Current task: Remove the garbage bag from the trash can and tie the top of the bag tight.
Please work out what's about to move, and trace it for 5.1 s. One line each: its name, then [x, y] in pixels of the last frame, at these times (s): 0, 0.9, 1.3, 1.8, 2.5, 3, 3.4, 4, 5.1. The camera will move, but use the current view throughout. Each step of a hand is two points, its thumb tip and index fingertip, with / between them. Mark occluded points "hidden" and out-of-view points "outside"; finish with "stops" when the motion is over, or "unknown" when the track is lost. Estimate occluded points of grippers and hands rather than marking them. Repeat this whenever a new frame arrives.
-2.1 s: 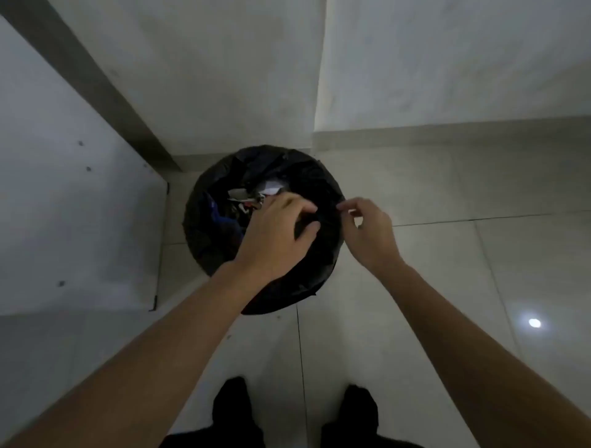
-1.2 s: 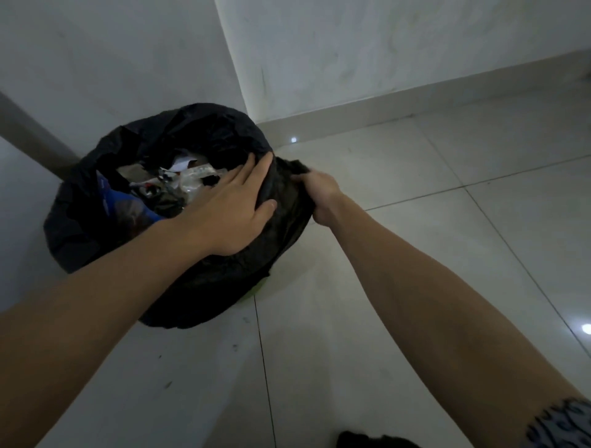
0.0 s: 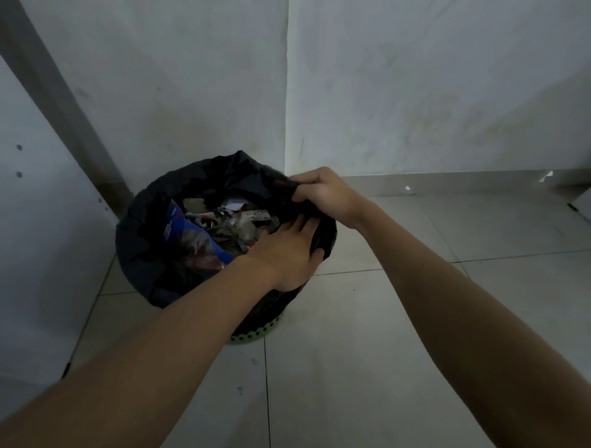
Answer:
black garbage bag: [224, 238] [242, 253] [235, 247] [224, 246] [217, 250] [211, 257] [231, 266] [215, 272] [185, 234]
left hand: [322, 246]/[318, 210] [273, 172]/[279, 180] [269, 182]/[268, 174] [231, 153]/[224, 150] [175, 145]/[175, 155] [111, 145]/[123, 134] [151, 249]/[156, 224] [143, 245]/[149, 229] [100, 143]/[100, 147]
right hand: [296, 198]/[285, 204] [306, 228]/[294, 207] [301, 224]/[286, 199] [296, 220]/[280, 193] [297, 222]/[279, 200] [295, 225]/[278, 203] [284, 218]/[282, 192] [281, 297]/[275, 300] [241, 213]/[243, 198]

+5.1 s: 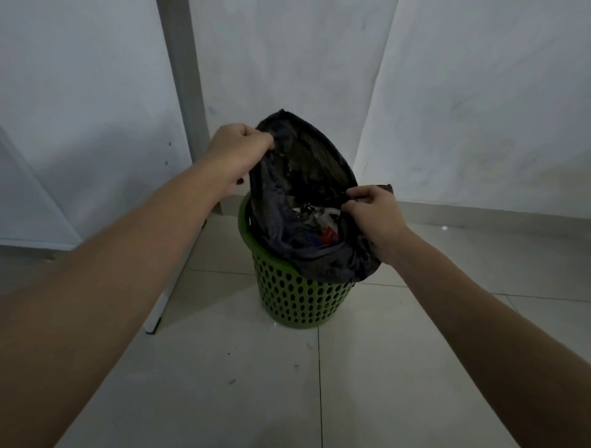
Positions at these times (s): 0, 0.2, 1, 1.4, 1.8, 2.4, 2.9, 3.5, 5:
black garbage bag: [309, 211] [317, 215] [317, 215] [322, 201] [320, 201] [323, 155] [327, 158] [324, 156] [314, 159]
left hand: [273, 142]/[271, 144] [288, 127]/[289, 138] [321, 186]/[333, 180] [325, 172]/[331, 168] [323, 175]/[325, 175] [353, 56]/outside [315, 85]/[299, 78] [306, 86]/[308, 112] [296, 111]/[287, 96]
right hand: [342, 205]/[343, 194] [349, 191]/[346, 185] [343, 193]/[361, 209] [397, 134]/[383, 131] [355, 141]/[352, 151] outside/[356, 3] [362, 58]/[356, 49] [361, 53]/[357, 31] [332, 32]/[335, 52]

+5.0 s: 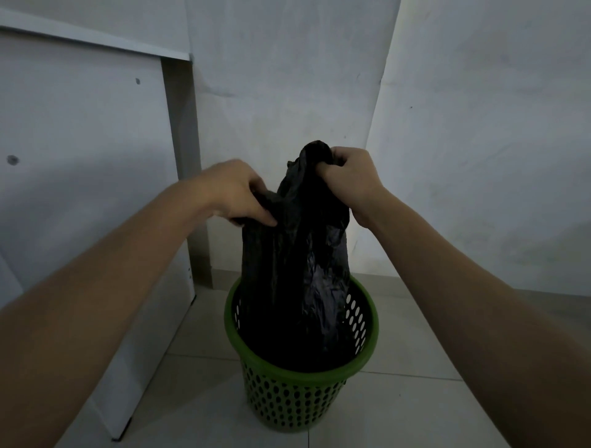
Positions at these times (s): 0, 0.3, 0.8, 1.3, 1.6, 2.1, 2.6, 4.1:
left hand: [280, 225]/[273, 210] [284, 186]/[289, 156] [282, 151]/[241, 123] [317, 205]/[314, 191] [282, 185]/[284, 185] [299, 184]/[297, 179] [303, 178]/[278, 148] [301, 161]/[261, 161]
right hand: [312, 161]/[315, 174] [306, 163]/[304, 171] [314, 160]/[316, 168] [306, 170]/[280, 159] [327, 171]/[323, 162] [308, 151]/[292, 144] [315, 159]/[318, 161] [295, 160]/[298, 164]

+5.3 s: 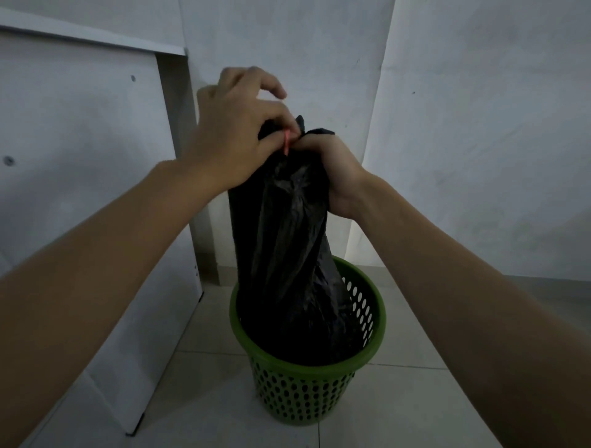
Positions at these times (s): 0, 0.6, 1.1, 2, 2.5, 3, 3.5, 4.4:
black garbage bag: [288, 254] [304, 261] [301, 266] [306, 286] [305, 292] [298, 303] [300, 302] [313, 306]
left hand: [294, 135]/[298, 131] [294, 187]/[273, 124] [303, 172]/[309, 181] [316, 256]/[302, 234] [305, 238]/[314, 259] [321, 239]/[330, 273] [313, 320]/[292, 251] [314, 285]/[323, 290]
right hand: [289, 151]/[277, 160] [297, 168]/[295, 165] [297, 194]/[318, 163] [292, 205]/[288, 213] [289, 270]/[303, 243] [283, 279]/[284, 277] [292, 255]/[290, 267] [314, 230]/[314, 236]

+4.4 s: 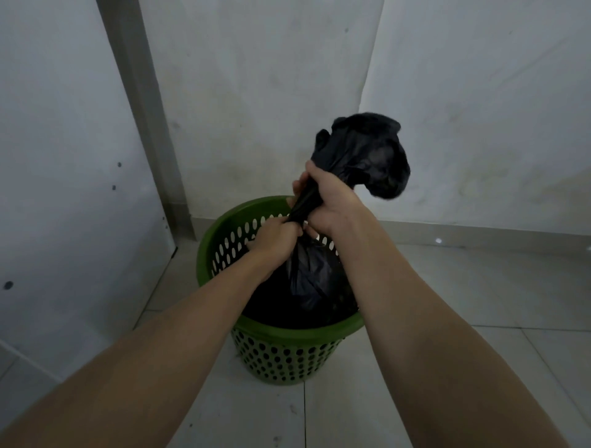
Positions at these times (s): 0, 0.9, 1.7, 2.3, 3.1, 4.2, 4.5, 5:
left hand: [301, 234]/[312, 240] [290, 212]/[301, 238] [286, 198]/[296, 214] [294, 183]/[281, 210] [274, 196]/[290, 194] [323, 226]/[328, 218] [301, 200]/[311, 225] [300, 200]/[302, 227]
right hand: [302, 165]/[302, 173] [312, 226]/[282, 193] [340, 208]/[340, 203] [351, 206]/[353, 188] [331, 231]/[323, 204] [320, 186]/[308, 207] [325, 222]/[304, 199] [303, 223]/[298, 229]

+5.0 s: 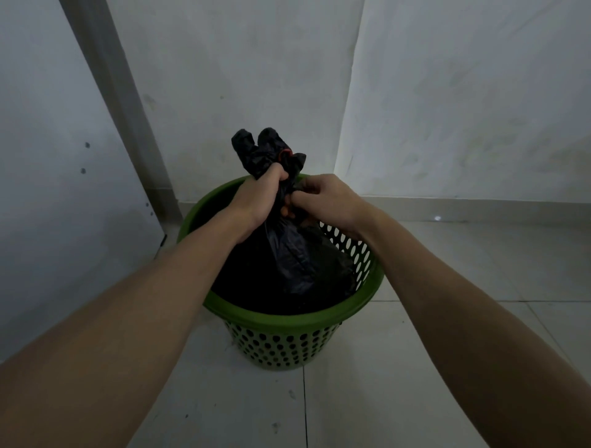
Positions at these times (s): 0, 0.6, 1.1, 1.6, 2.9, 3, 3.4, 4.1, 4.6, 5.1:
left hand: [287, 174]/[291, 203] [294, 184]/[298, 200] [284, 206]/[295, 204] [270, 188]/[271, 187] [281, 186]/[283, 187] [277, 188]/[281, 187] [280, 200]/[280, 191] [271, 206]/[278, 197] [269, 175]/[249, 176] [288, 200]/[268, 207]
right hand: [292, 200]/[287, 207] [296, 206]/[300, 209] [300, 187]/[305, 203] [292, 193]/[298, 196] [290, 182]/[285, 180] [288, 181]/[299, 175] [284, 186]/[280, 180] [292, 193]/[285, 182] [286, 194]/[282, 183] [292, 192]/[287, 178]

